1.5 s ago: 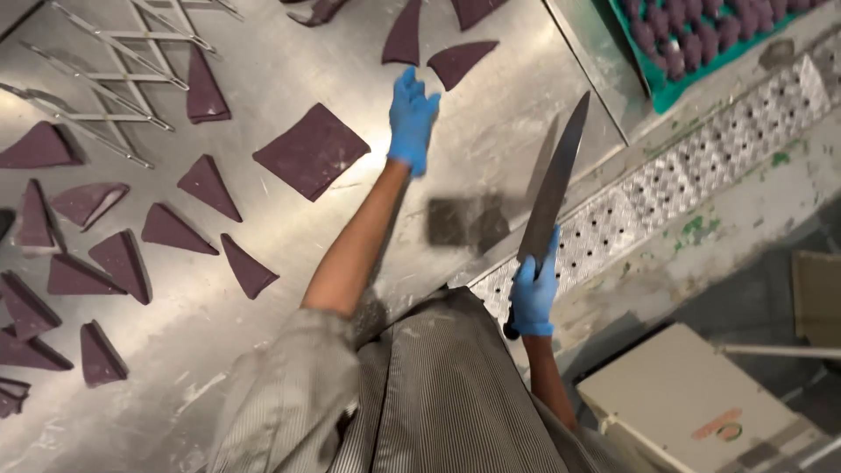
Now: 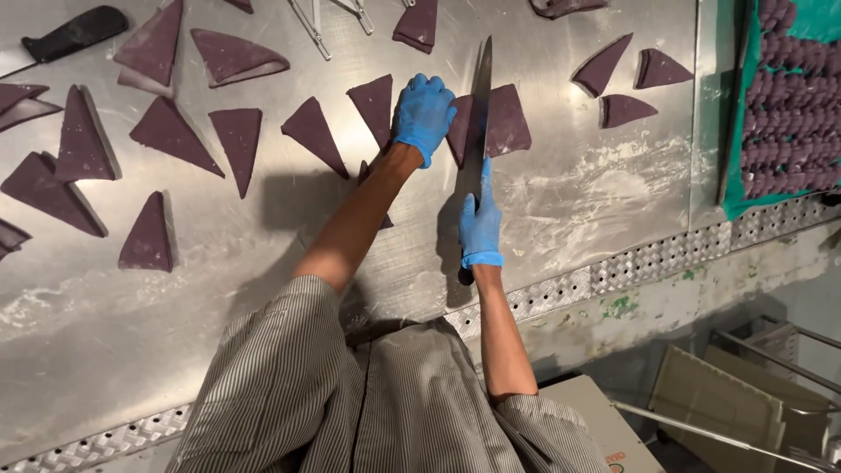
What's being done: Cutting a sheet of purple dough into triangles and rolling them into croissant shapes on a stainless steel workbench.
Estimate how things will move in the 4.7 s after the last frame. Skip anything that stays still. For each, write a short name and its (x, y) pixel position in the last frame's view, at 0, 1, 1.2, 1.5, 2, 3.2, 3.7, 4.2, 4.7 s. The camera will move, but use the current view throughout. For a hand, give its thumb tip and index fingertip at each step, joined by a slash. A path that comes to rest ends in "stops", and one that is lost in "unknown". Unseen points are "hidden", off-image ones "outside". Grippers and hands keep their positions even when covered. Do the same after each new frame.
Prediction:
large black-handled knife: (478, 145) (480, 146) (483, 141) (484, 134) (476, 107) (571, 128) (566, 106) (564, 101) (562, 122)
flat purple dough piece: (491, 125) (491, 125) (491, 125) (491, 125) (491, 125) (573, 137) (632, 115) stops
left hand: (453, 110)/(447, 100) (560, 85)/(570, 41) (560, 89)/(573, 46) (564, 81)/(581, 35) (448, 84)/(451, 64) (522, 167)/(523, 131) (527, 142)/(529, 145) (589, 124)/(574, 117) (634, 62)/(668, 1)
right hand: (471, 197)/(488, 160) (471, 182)/(493, 141) (471, 177)/(492, 136) (471, 174)/(492, 134) (461, 142)/(490, 104) (566, 176)/(588, 141) (575, 152)/(586, 116) (570, 154)/(583, 115) (567, 155)/(577, 119)

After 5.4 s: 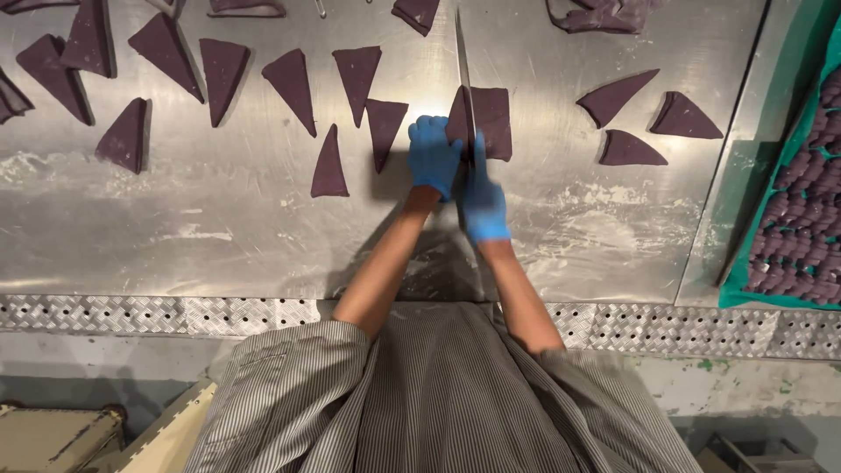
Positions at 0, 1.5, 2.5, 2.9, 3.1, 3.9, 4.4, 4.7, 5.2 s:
large black-handled knife: (469, 118) (289, 99) (337, 189) (306, 176) (297, 163) (298, 136) (337, 147) (360, 157) (383, 123)
flat purple dough piece: (490, 124) (391, 119) (364, 172) (366, 169) (360, 164) (383, 152) stops
purple dough triangle: (457, 118) outside stops
left hand: (459, 141)/(446, 121) (400, 116)/(399, 96) (372, 166)/(381, 138) (376, 169)/(389, 142) (375, 168)/(387, 145) (379, 162)/(393, 130) (450, 163)/(474, 129) (456, 155)/(488, 120) (401, 121)/(401, 78)
right hand: (466, 176)/(483, 138) (385, 205)/(412, 174) (379, 234)/(400, 214) (372, 234)/(400, 206) (370, 234)/(396, 205) (367, 232)/(391, 201) (358, 220)/(380, 193) (365, 205)/(387, 175) (386, 158)/(417, 126)

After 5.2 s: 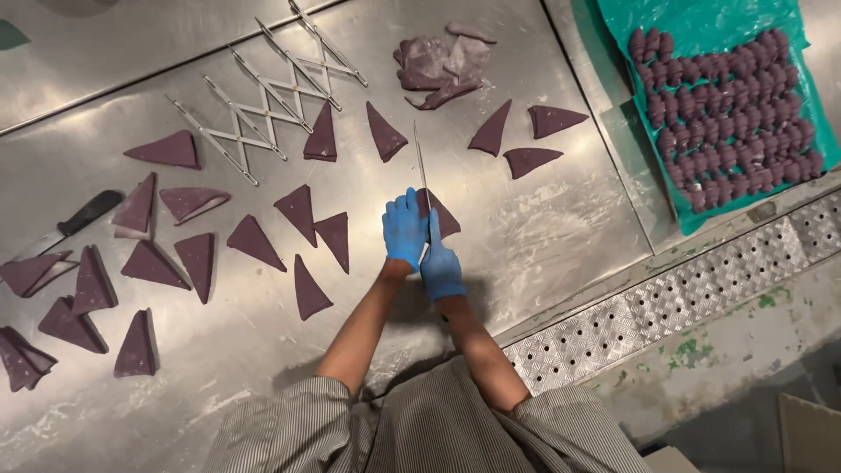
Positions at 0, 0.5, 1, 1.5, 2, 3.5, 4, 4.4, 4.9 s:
large black-handled knife: (427, 210) (424, 186) (444, 254) (462, 204) (556, 148) stops
purple dough triangle: (420, 204) (417, 204) (381, 219) (361, 325) (365, 325) (310, 360) (309, 351) (310, 345) (311, 353)
purple dough triangle: hidden hidden hidden hidden hidden hidden (355, 315) (452, 264) (455, 180)
left hand: (425, 217)/(410, 188) (421, 200)/(414, 194) (380, 221)/(367, 191) (341, 331)/(350, 311) (360, 322)/(371, 326) (298, 361)/(303, 345) (312, 350)/(312, 329) (296, 358)/(297, 334) (317, 364)/(298, 347)
right hand: (427, 249)/(438, 213) (431, 235)/(437, 199) (459, 312)/(470, 275) (474, 254)/(480, 218) (355, 351)/(350, 320) (307, 367)/(312, 353) (332, 345)/(332, 337) (460, 277)/(448, 267) (428, 226)/(433, 211)

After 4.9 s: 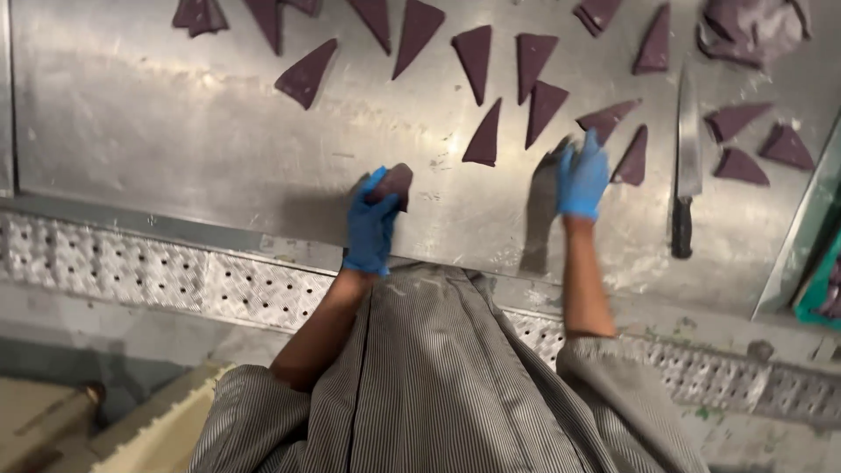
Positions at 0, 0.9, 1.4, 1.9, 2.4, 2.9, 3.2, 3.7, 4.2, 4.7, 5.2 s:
purple dough triangle: (393, 187) (403, 200) (417, 205) (360, 195) (354, 200) (354, 190) (355, 173) (352, 151) (349, 166) (354, 184) (356, 186)
left hand: (394, 200)/(382, 171) (379, 229)/(365, 195) (338, 152)/(314, 113) (360, 217)/(360, 207) (363, 260)/(345, 224) (386, 255)/(364, 210) (387, 257)/(366, 210) (389, 253)/(368, 206) (368, 239)/(356, 196) (340, 224)/(344, 211) (343, 218)/(345, 212)
right hand: (565, 151)/(580, 141) (411, 184)/(404, 180) (430, 190)/(421, 184) (357, 181)/(350, 178) (354, 188)/(350, 184) (350, 174)/(346, 171) (347, 129)/(342, 130) (340, 81)/(334, 88) (352, 138)/(353, 116) (377, 220)/(367, 211) (372, 219)/(369, 211)

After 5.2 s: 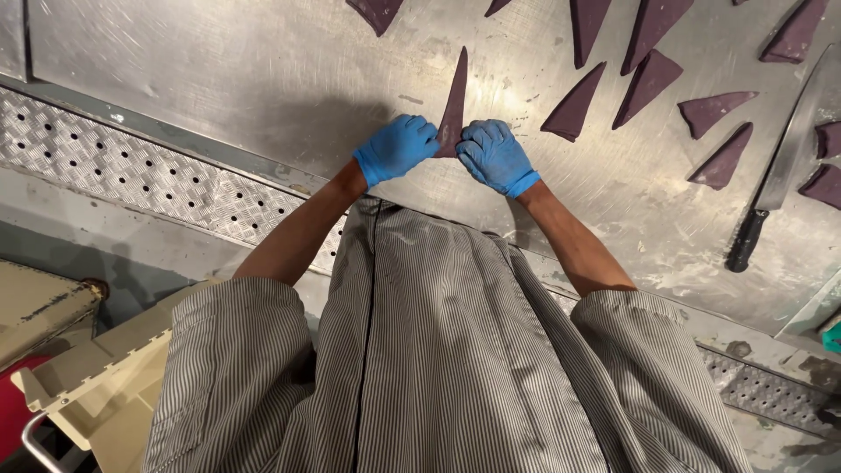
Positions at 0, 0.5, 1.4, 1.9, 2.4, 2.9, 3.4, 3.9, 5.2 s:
purple dough triangle: (452, 116) (455, 111) (454, 109) (455, 107) (455, 102) (457, 100) (457, 106) (454, 109) (468, 77)
left hand: (428, 150)/(431, 143) (445, 137)/(440, 130) (439, 155)/(443, 139) (447, 132)/(441, 126) (447, 144)/(451, 132) (452, 136)/(453, 123) (454, 133)/(454, 112) (456, 127)/(458, 101) (448, 74)/(465, 70)
right hand: (462, 156)/(461, 147) (459, 146)/(463, 133) (454, 153)/(461, 139) (455, 141)/(465, 131) (456, 142)/(458, 130) (460, 136)/(464, 122) (459, 131)/(463, 115) (455, 127)/(460, 106) (473, 90)/(486, 44)

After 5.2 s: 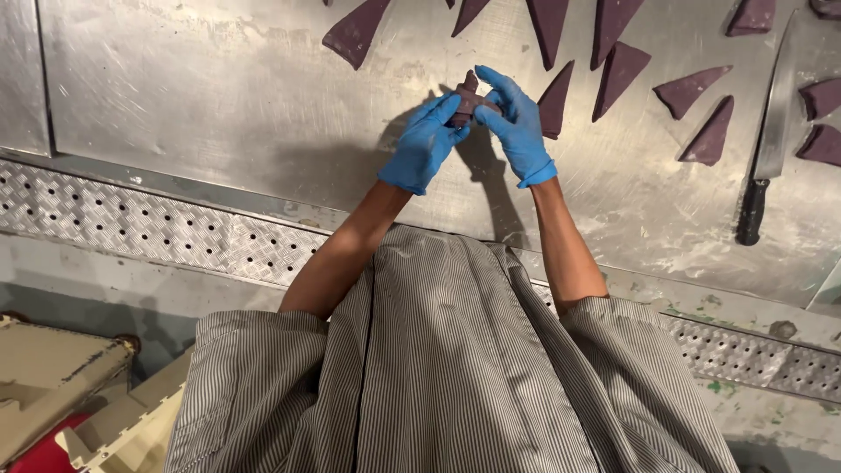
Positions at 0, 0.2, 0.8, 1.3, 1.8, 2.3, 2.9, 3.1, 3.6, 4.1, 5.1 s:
purple dough triangle: (468, 102) (469, 101) (479, 110) (513, 117) (611, 125) (650, 112) (666, 149) stops
purple dough triangle: (687, 89) (687, 89) (687, 89) (687, 89) (687, 89) (753, 31) (675, 118) (594, 126) (414, 114) (402, 155) (426, 107)
left hand: (449, 102)/(465, 96) (461, 109)/(471, 101) (471, 118)/(479, 104) (493, 115)/(507, 110) (599, 112)/(589, 97) (617, 70)/(611, 53) (538, 107)/(537, 91) (482, 148)/(482, 141) (444, 168)/(421, 117) (422, 177)/(441, 171) (464, 212)/(450, 162)
right hand: (474, 113)/(481, 69) (475, 110)/(484, 66) (491, 116)/(500, 72) (519, 121)/(525, 92) (609, 127)/(591, 117) (629, 108)/(629, 129) (563, 128)/(545, 139) (496, 138)/(479, 130) (453, 123)/(441, 128) (436, 146)/(432, 151) (436, 121)/(432, 120)

